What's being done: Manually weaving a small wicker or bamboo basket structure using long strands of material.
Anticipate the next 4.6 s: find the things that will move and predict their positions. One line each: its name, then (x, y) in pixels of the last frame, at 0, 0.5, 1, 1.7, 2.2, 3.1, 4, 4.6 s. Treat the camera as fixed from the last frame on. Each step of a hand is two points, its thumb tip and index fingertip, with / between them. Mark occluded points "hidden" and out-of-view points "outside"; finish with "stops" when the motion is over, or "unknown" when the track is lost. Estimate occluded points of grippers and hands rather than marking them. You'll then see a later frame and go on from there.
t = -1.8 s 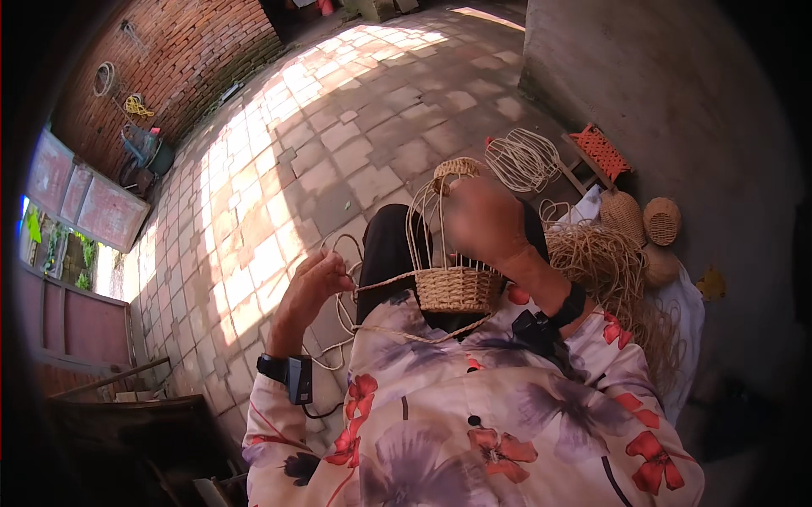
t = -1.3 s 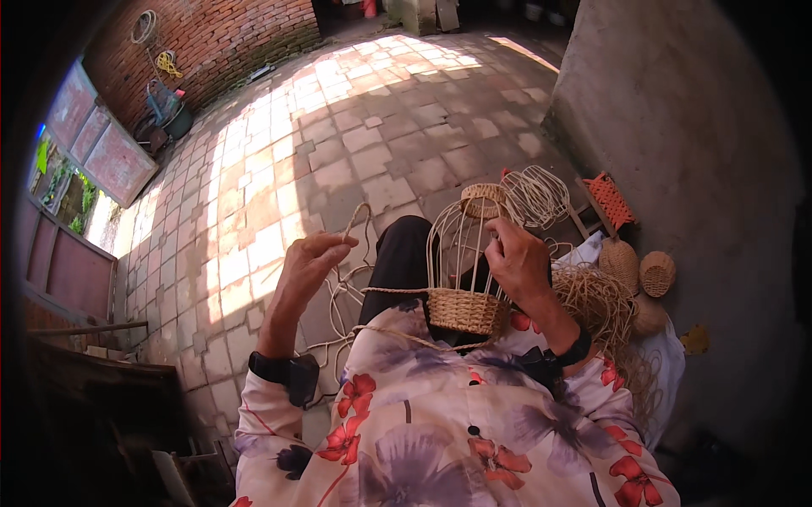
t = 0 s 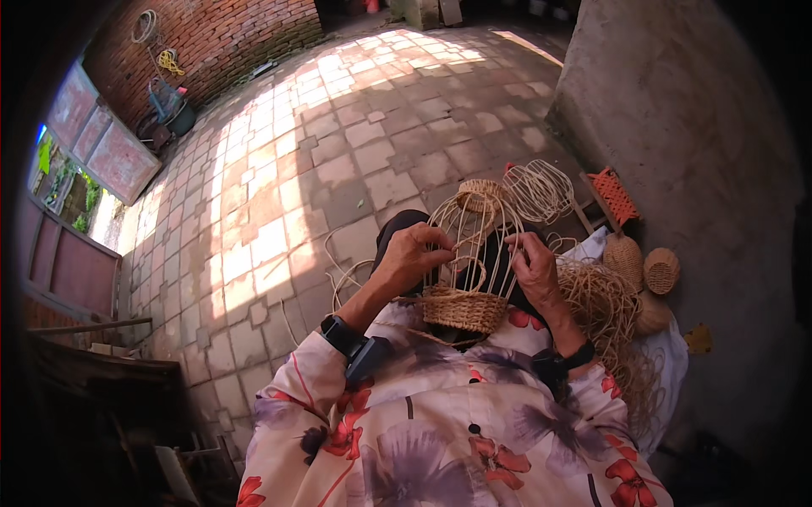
long twisted weaving strand: (459, 243) (480, 238) (296, 265) (400, 266) (378, 293) (418, 279) (412, 247) (414, 261)
left hand: (447, 255)/(447, 247) (456, 253)/(467, 240) (221, 247)/(219, 240) (370, 259)/(364, 269) (290, 264)/(289, 256) (408, 277)/(404, 281) (448, 263)/(452, 257) (392, 272)/(406, 262)
right hand: (520, 253)/(510, 241) (490, 249)/(508, 215) (499, 245)/(512, 212) (494, 245)/(508, 214) (490, 248)/(505, 218) (507, 248)/(507, 225) (496, 234)/(498, 206) (498, 233)/(498, 209)

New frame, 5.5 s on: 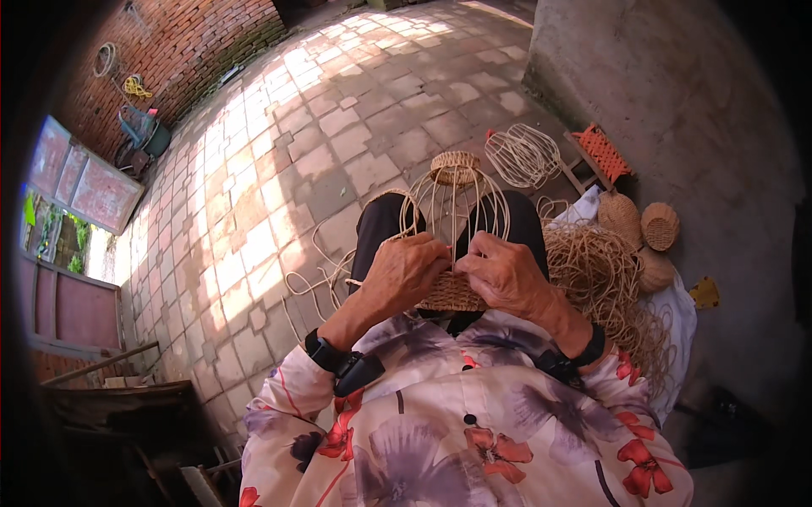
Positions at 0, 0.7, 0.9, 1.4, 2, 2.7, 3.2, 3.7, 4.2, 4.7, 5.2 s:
long twisted weaving strand: (412, 226) (427, 256) (405, 230) (419, 226) (436, 222) (444, 239) (361, 249) (412, 230) (334, 255) (426, 239) (361, 297)
left hand: (446, 264)/(443, 261) (435, 273)/(440, 267) (393, 238)/(391, 230) (405, 239)/(407, 239) (418, 238)/(415, 218) (417, 257)/(420, 247) (303, 255)/(301, 241) (392, 234)/(391, 227) (240, 293)/(243, 293) (397, 249)/(395, 246) (242, 323)/(236, 319)
right hand: (474, 275)/(464, 268) (487, 218)/(488, 197) (472, 198)/(479, 172) (496, 208)/(489, 190) (504, 213)/(495, 198) (504, 211)/(493, 198) (504, 211)/(496, 199) (505, 212)/(498, 200) (505, 211)/(497, 202) (503, 212)/(497, 202) (502, 190)/(507, 170)

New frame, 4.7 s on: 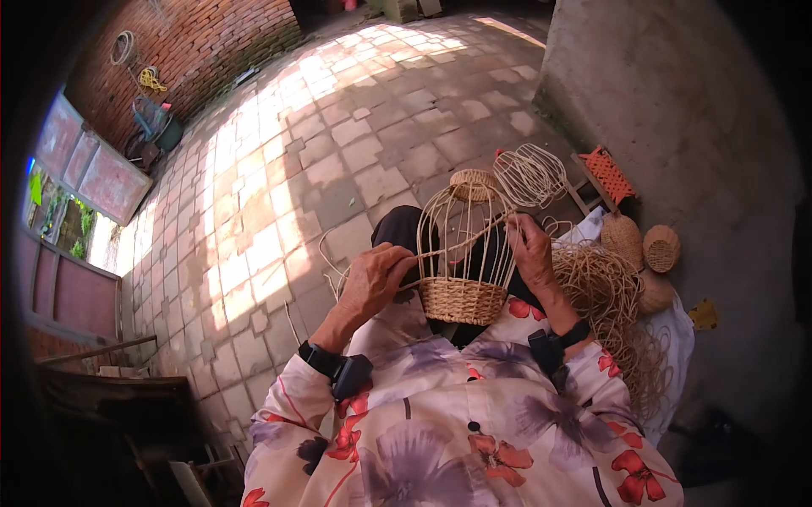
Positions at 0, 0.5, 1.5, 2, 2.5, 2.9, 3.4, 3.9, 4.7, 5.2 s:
partly woven wicker basket: (467, 255) (471, 256) (485, 247) (494, 246) (482, 248) (472, 248) (461, 251) (460, 251) (462, 258) (465, 258)
long twisted weaving strand: (438, 252) (366, 307) (435, 332) (434, 336) (415, 217) (441, 238) (425, 252) (442, 227) (353, 285) (401, 235)
left hand: (409, 260)/(407, 257) (247, 323)/(241, 319) (433, 316)/(446, 311) (444, 335)/(458, 314) (439, 241)/(444, 239) (449, 250)/(457, 238) (400, 264)/(410, 261) (430, 240)/(432, 231) (290, 274)/(292, 274) (408, 250)/(413, 253)
right hand: (513, 230)/(507, 220) (513, 208)/(519, 189) (515, 229)/(518, 201) (532, 231)/(536, 211) (522, 232)/(523, 213) (511, 235)/(514, 214) (506, 229)/(508, 216) (478, 218)/(484, 189) (498, 229)/(501, 207) (503, 229)/(506, 212)

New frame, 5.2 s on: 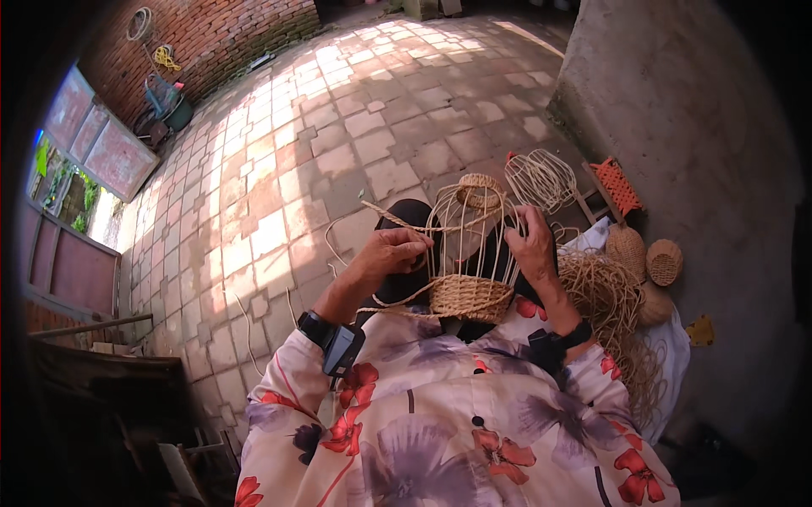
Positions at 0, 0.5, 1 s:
left hand: (419, 243)/(423, 246) (379, 245)/(378, 231) (375, 244)/(377, 232)

